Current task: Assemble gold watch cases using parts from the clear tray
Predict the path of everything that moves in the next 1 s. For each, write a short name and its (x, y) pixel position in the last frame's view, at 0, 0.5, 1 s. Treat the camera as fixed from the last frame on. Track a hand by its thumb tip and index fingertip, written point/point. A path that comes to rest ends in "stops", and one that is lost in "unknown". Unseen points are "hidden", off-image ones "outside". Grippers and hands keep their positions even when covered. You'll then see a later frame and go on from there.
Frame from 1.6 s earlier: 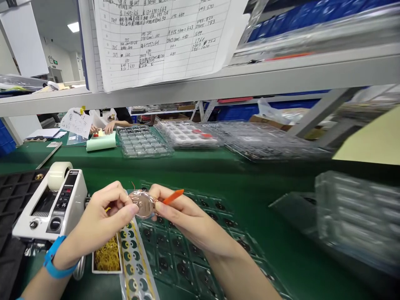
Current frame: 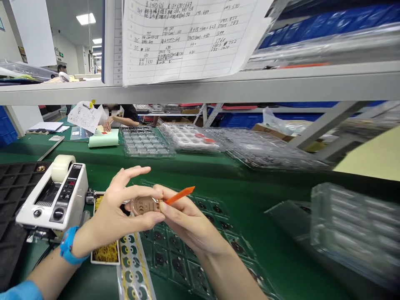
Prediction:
gold watch case: (145, 205) (140, 223) (121, 187)
orange plastic pry tool: (179, 195) (152, 186) (136, 181)
left hand: (157, 211)/(164, 198) (171, 257)/(162, 212) (18, 214)/(23, 198)

